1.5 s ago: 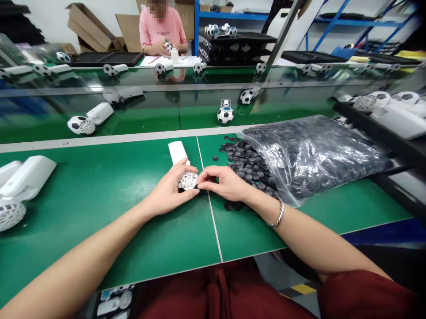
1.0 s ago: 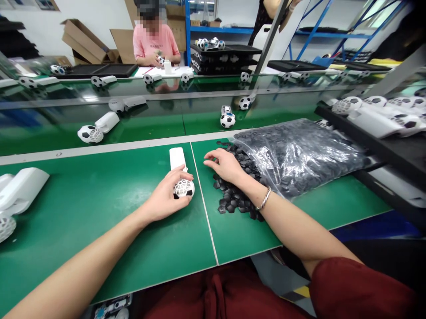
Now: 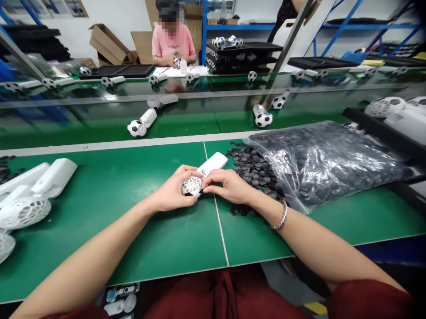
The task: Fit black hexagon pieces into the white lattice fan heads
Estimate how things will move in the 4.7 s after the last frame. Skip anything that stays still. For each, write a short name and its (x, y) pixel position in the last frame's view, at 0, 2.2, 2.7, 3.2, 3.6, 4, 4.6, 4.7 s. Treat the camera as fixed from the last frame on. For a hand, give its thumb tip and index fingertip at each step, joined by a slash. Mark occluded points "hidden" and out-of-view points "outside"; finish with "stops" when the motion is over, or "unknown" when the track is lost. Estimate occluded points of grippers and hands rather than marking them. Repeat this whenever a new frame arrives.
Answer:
white soccer-ball handheld fan: (201, 176) (197, 119) stops
white soccer-ball handheld fan: hidden hidden hidden (176, 188) (181, 187) (176, 189) (161, 210) (173, 191)
right hand: (204, 190)/(204, 190) (224, 197)/(222, 169) (223, 209)/(225, 179) (231, 199)/(234, 191) (231, 191)/(230, 190) (212, 195)/(209, 194) (206, 183)/(203, 183) (207, 182)/(207, 180)

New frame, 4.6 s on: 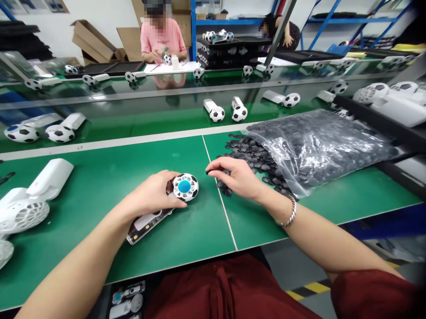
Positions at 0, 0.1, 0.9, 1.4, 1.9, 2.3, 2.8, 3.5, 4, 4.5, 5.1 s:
white soccer-ball handheld fan: (166, 204) (176, 184) (183, 192) (186, 191) (187, 191) (173, 190) (174, 180) (174, 183) (174, 184) (174, 181) (178, 176)
left hand: (187, 201)/(185, 176) (181, 190)/(180, 170) (195, 199)/(194, 172) (198, 198)/(196, 174) (190, 197)/(192, 173) (172, 197)/(195, 172) (179, 188)/(193, 166) (184, 193)/(195, 169) (201, 192)/(195, 171) (201, 191)/(197, 172) (194, 197)/(198, 177)
right hand: (210, 173)/(208, 173) (211, 172)/(210, 170) (201, 199)/(202, 198) (198, 198)/(195, 176) (217, 172)/(218, 170) (222, 182)/(217, 186) (209, 180)/(204, 182) (212, 180)/(205, 182) (203, 190)/(203, 190) (201, 187)/(205, 186) (216, 170)/(215, 171)

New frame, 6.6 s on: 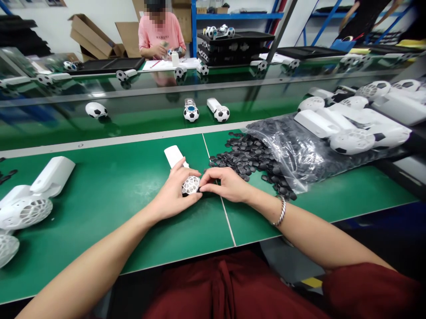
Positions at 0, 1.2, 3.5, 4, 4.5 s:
white soccer-ball handheld fan: (184, 173) (190, 169) (129, 103) (135, 104) (135, 104)
white soccer-ball handheld fan: (97, 110) (97, 110) (97, 110) (205, 89) (208, 92)
left hand: (200, 194)/(201, 178) (189, 193)/(191, 171) (154, 117)/(144, 104) (193, 108)/(188, 101) (199, 113)/(197, 100)
right hand: (201, 189)/(202, 188) (219, 165)/(217, 167) unknown

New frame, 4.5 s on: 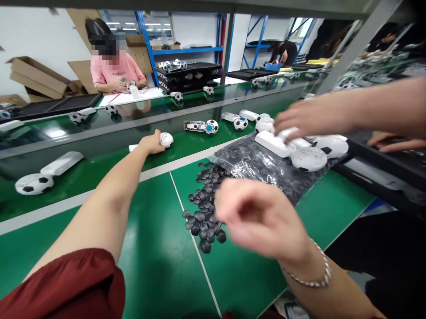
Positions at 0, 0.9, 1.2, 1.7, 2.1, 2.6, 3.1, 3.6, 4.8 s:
white soccer-ball handheld fan: (157, 142) outside outside outside outside (113, 314) outside outside outside
left hand: (165, 149)/(161, 135) (156, 256)/(152, 217) (157, 257)/(147, 217) (155, 264)/(144, 223) (158, 266)/(148, 225) (153, 271)/(149, 229) (138, 270)/(155, 232) (140, 269)/(152, 227) (158, 274)/(153, 229)
right hand: (208, 214)/(199, 208) (186, 212)/(188, 212) (182, 213)/(178, 212) (159, 265)/(157, 267) (156, 264)/(158, 257) (183, 216)/(185, 216) (191, 232)/(191, 231) (165, 259)/(163, 261) (152, 272)/(161, 251)

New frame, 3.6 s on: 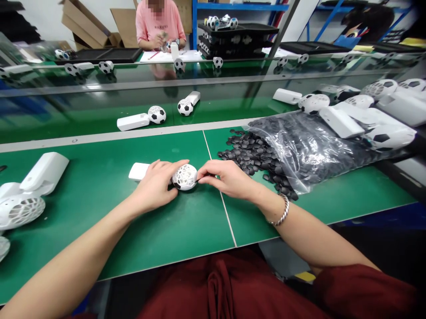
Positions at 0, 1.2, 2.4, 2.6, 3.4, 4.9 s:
left hand: (177, 187)/(188, 163) (193, 190)/(189, 164) (194, 193)/(189, 165) (194, 192)/(189, 165) (194, 193)/(189, 165) (192, 195)/(191, 168)
right hand: (200, 181)/(198, 182) (190, 186)/(197, 176) (198, 182)/(193, 185) (197, 185)/(191, 184) (192, 187)/(192, 188) (215, 159)/(210, 162)

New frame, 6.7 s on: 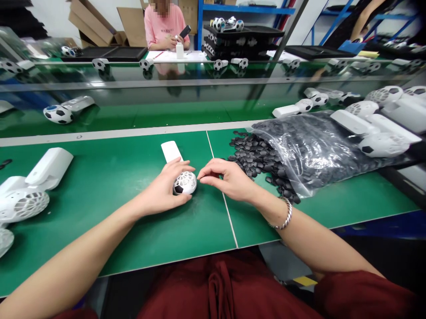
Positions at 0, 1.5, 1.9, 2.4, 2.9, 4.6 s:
white soccer-ball handheld fan: (180, 171) (181, 170) (187, 170) (187, 170) (191, 172) (223, 82)
left hand: (190, 196)/(194, 172) (184, 193)/(190, 173) stops
right hand: (201, 180)/(199, 180) (211, 164)/(208, 164) (200, 176)/(196, 176) (201, 175)/(199, 175) (192, 184)/(192, 185) unknown

